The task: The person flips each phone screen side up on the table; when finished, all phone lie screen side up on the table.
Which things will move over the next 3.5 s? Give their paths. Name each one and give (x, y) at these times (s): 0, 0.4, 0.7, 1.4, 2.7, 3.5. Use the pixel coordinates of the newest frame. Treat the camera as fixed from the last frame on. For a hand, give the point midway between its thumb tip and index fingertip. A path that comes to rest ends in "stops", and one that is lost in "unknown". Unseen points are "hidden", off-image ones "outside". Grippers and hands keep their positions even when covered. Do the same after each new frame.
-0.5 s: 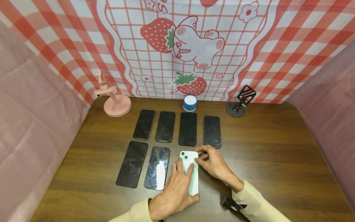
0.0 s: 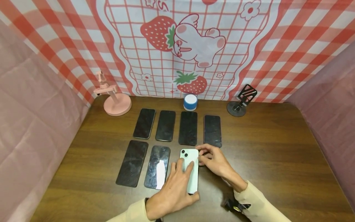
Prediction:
left hand: (195, 176) (196, 175) (193, 174) (191, 170) (179, 164) (180, 166)
right hand: (197, 152) (196, 152) (195, 152) (193, 156) (191, 158) (191, 159)

